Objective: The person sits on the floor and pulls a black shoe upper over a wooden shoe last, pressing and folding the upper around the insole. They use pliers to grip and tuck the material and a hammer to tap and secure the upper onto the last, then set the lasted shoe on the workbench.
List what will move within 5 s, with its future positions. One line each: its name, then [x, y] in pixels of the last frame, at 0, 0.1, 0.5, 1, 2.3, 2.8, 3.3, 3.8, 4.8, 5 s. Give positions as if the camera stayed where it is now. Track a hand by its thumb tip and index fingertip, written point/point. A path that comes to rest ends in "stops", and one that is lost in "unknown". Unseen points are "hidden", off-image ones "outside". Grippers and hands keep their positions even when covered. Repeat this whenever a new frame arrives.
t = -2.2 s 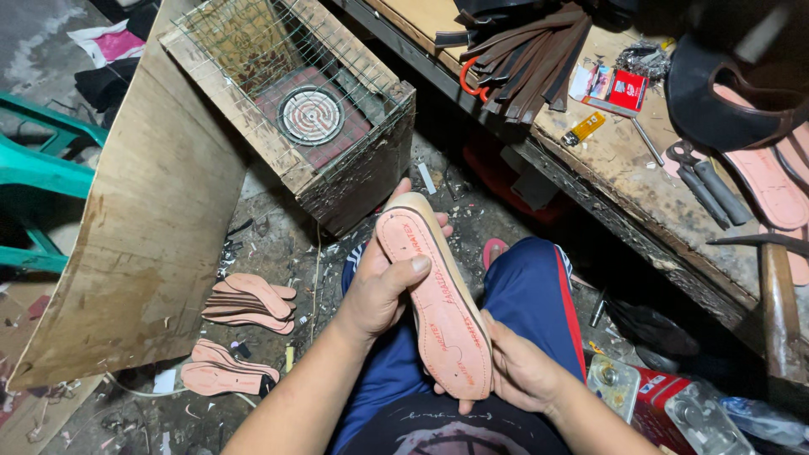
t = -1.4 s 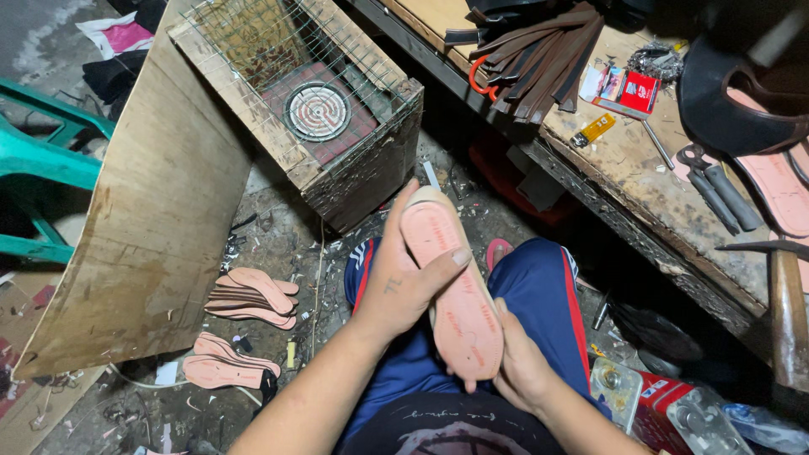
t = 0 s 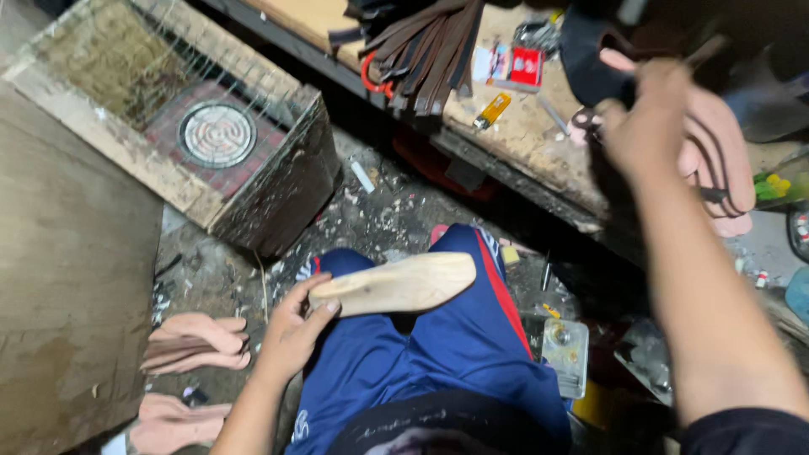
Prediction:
wooden shoe last with pink insole: [394, 284] [392, 285] [389, 282] [394, 279] [364, 259] [381, 257] [381, 257] [381, 257] [341, 292] [333, 283]
black shoe upper with brown trim: [600, 63] [598, 67] [604, 62] [616, 52] outside [363, 124] [677, 148] [543, 172] [75, 253] [63, 185]
black shoe upper with brown trim: hidden hidden [598, 67] [610, 58] outside [328, 143] [349, 31] [439, 16] stops
left hand: [335, 304]/[330, 276] [333, 305]/[328, 277] [329, 302]/[323, 275] [334, 299]/[328, 272] [281, 263]/[284, 237] [348, 206]/[364, 196] [341, 112]/[355, 95] [495, 279]/[453, 176] [47, 273]/[75, 282] [41, 200]/[61, 213]
right hand: [605, 102]/[631, 72] [623, 98]/[647, 57] [637, 113]/[649, 100] [645, 113]/[659, 97] outside [405, 226]/[418, 192] [624, 225]/[644, 201] [500, 239]/[493, 223] [402, 290]/[412, 260] [390, 279]/[401, 250]

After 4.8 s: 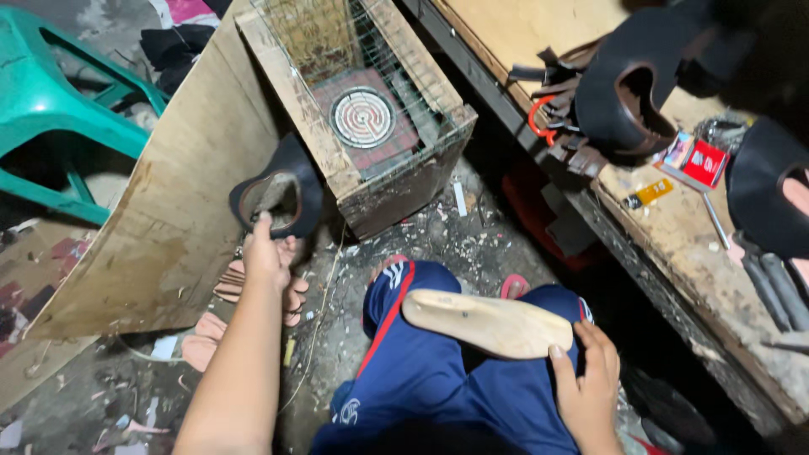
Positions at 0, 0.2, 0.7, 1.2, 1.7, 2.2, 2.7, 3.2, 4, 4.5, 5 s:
wooden shoe last with pink insole: [488, 324] [480, 311] [479, 290] [478, 286] [475, 281] [473, 276] [484, 268] [530, 292] [553, 351] stops
black shoe upper with brown trim: [281, 192] [296, 134] [348, 86] [349, 87] [346, 71] [350, 69] [372, 58] [295, 177] [603, 328] [547, 346] [549, 346]
left hand: [262, 202]/[271, 216] [284, 143]/[287, 157] [322, 106]/[318, 107] [327, 105]/[309, 104] [309, 93]/[321, 92] [314, 80]/[326, 82] [343, 64]/[346, 65] [327, 224]/[330, 227] [510, 326]/[501, 300] [467, 324]/[465, 335] [469, 331]/[468, 319]
right hand: [557, 350]/[579, 326] [544, 333]/[566, 310] [538, 300]/[557, 280] [537, 294]/[554, 276] [525, 274]/[549, 258] [524, 273]/[545, 256] [547, 275]/[565, 254] [619, 305]/[647, 283] [715, 355]/[709, 341] [626, 351]/[624, 355] [629, 352]/[630, 354]

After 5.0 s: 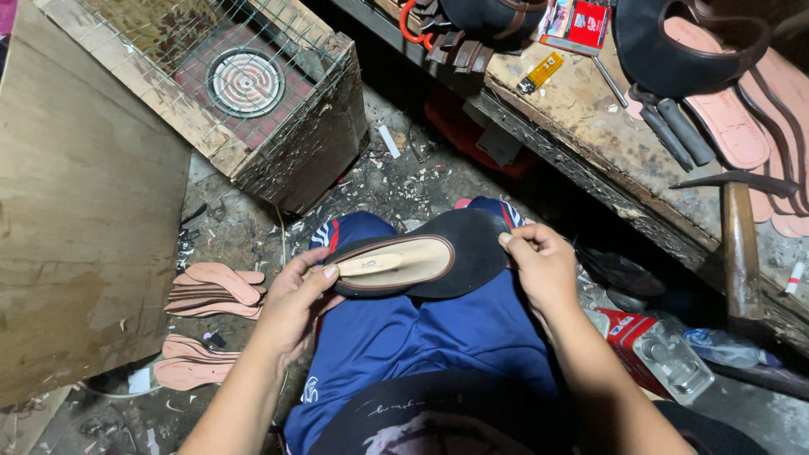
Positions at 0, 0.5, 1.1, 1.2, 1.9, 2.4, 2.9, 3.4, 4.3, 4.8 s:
wooden shoe last with pink insole: [415, 259] [454, 264] [449, 256] [449, 256] [447, 257] [474, 326] [427, 355] [336, 261] [312, 253] [313, 247]
black shoe upper with brown trim: [423, 255] [466, 262] [460, 258] [461, 258] [457, 255] [479, 293] [427, 324] [343, 259] [318, 252] [304, 246]
left hand: [330, 267]/[337, 256] [374, 257]/[381, 248] [371, 248]/[377, 245] [370, 251]/[375, 242] [365, 259]/[370, 248] [443, 333]/[460, 283] [433, 253]/[429, 226] [291, 175]/[306, 177] [248, 207]/[266, 203] [240, 215]/[253, 208]
right hand: [505, 235]/[507, 237] [547, 248]/[550, 245] [541, 247]/[545, 243] [540, 247]/[545, 243] [548, 239]/[546, 238] [523, 181]/[523, 177] [429, 202]/[425, 197] [417, 284]/[399, 297] [383, 302]/[389, 280] [353, 301]/[375, 283]

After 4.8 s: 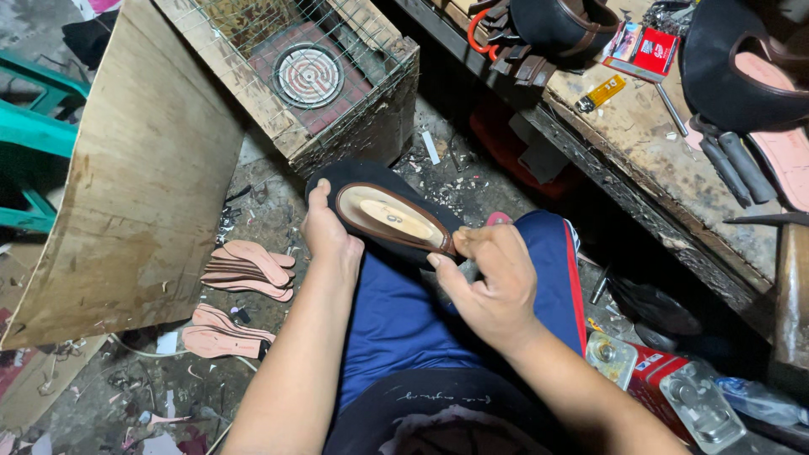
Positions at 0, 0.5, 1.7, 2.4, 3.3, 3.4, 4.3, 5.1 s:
wooden shoe last with pink insole: [387, 217] [372, 219] [344, 219] [479, 271] [525, 292] [532, 295] [422, 208] [486, 209]
black shoe upper with brown trim: [384, 212] [387, 218] [330, 201] [485, 250] [529, 282] [537, 285] [420, 198] [487, 198]
grey-handled lasting pliers: [733, 164] [733, 164] [733, 164] [733, 164] [733, 164] [733, 164] [743, 147] [663, 220]
left hand: [323, 181]/[332, 177] [324, 186]/[347, 179] [329, 200]/[300, 185] [479, 304]/[447, 226] [545, 275]/[545, 227] [553, 276]/[564, 246] [420, 178]/[419, 140] [496, 219]/[487, 168]
right hand: [434, 261]/[459, 246] [443, 256]/[448, 232] [436, 273]/[429, 237] [507, 285]/[539, 228] [571, 222]/[570, 222] [575, 226]/[575, 227] [771, 161]/[789, 154] [716, 242]/[700, 199]

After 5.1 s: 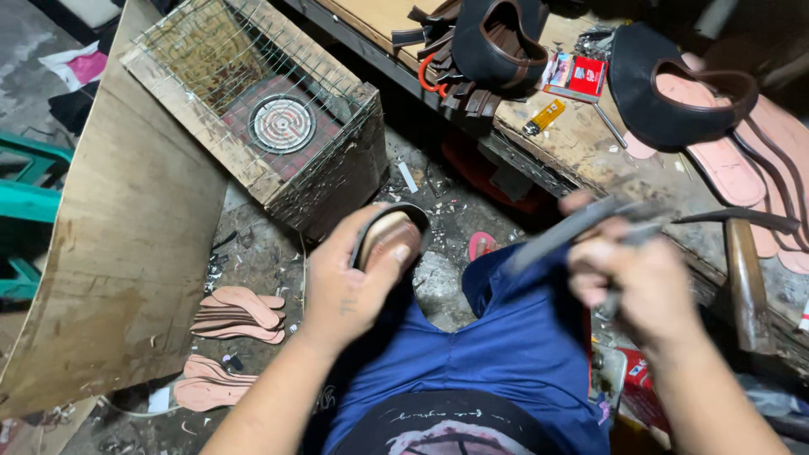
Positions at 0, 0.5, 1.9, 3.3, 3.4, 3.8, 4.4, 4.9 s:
wooden shoe last with pink insole: [389, 243] [406, 284] [328, 251] [264, 281] [274, 273] [330, 257] [489, 309] [508, 293]
black shoe upper with brown trim: [389, 234] [421, 294] [333, 234] [255, 257] [261, 249] [328, 244] [498, 311] [515, 294]
grey-handled lasting pliers: [594, 230] [527, 342] [427, 258] [353, 280] [368, 285] [517, 382] [524, 385] [524, 385]
wooden-handled hammer: [746, 276] [746, 276] [746, 276] [746, 276] [746, 276] [746, 276] [766, 256] [728, 237]
left hand: [399, 251]/[387, 209] [458, 323]/[472, 280] [339, 252]/[332, 208] [241, 257]/[250, 232] [240, 248]/[242, 220] [308, 238]/[307, 204] [523, 258]/[531, 243] [540, 261]/[543, 252]
right hand: [587, 251]/[574, 215] [515, 376]/[502, 361] [378, 286]/[399, 257] [308, 322]/[304, 283] [328, 324]/[319, 285] [497, 404]/[493, 347] [722, 287]/[757, 284] [612, 292]/[616, 293]

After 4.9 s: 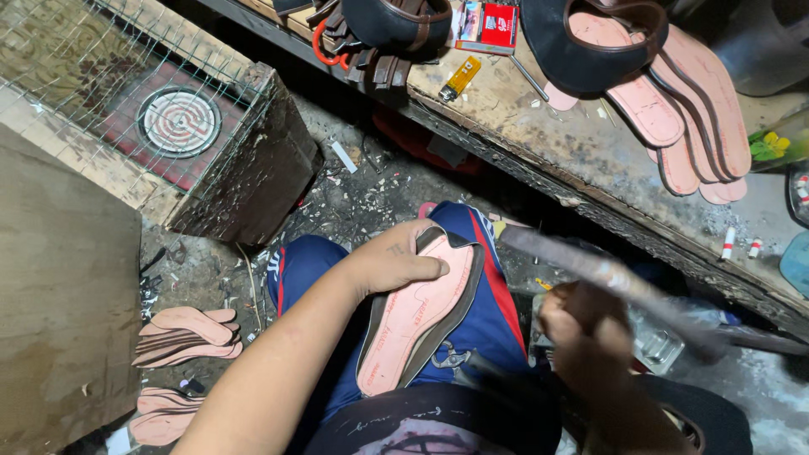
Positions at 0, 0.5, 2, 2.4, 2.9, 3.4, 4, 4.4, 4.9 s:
wooden shoe last with pink insole: [415, 313] [403, 329] [332, 385] [329, 389] [362, 408] [352, 343] [346, 403] [345, 411] [368, 334]
black shoe upper with brown trim: [422, 313] [412, 329] [330, 356] [325, 361] [353, 387] [356, 337] [353, 415] [352, 422] [360, 323]
grey-handled lasting pliers: [478, 370] [478, 370] [478, 370] [478, 370] [478, 370] [471, 375] [468, 339] [462, 348] [420, 281]
wooden-handled hammer: [607, 281] [638, 187] [647, 195] stops
left hand: [444, 270]/[449, 256] [426, 297]/[440, 272] [275, 333]/[296, 321] [274, 332]/[293, 326] [305, 375]/[393, 337] [413, 356]/[383, 305] [395, 422]/[390, 395] [397, 431]/[396, 404] [366, 322]/[363, 298]
right hand: [522, 298]/[530, 294] [632, 220]/[658, 189] [373, 316]/[373, 310] [364, 312]/[356, 308] [390, 331]/[383, 322] [438, 442]/[446, 397] [445, 438]/[452, 377] [437, 443]/[447, 399] [393, 337]/[413, 324]

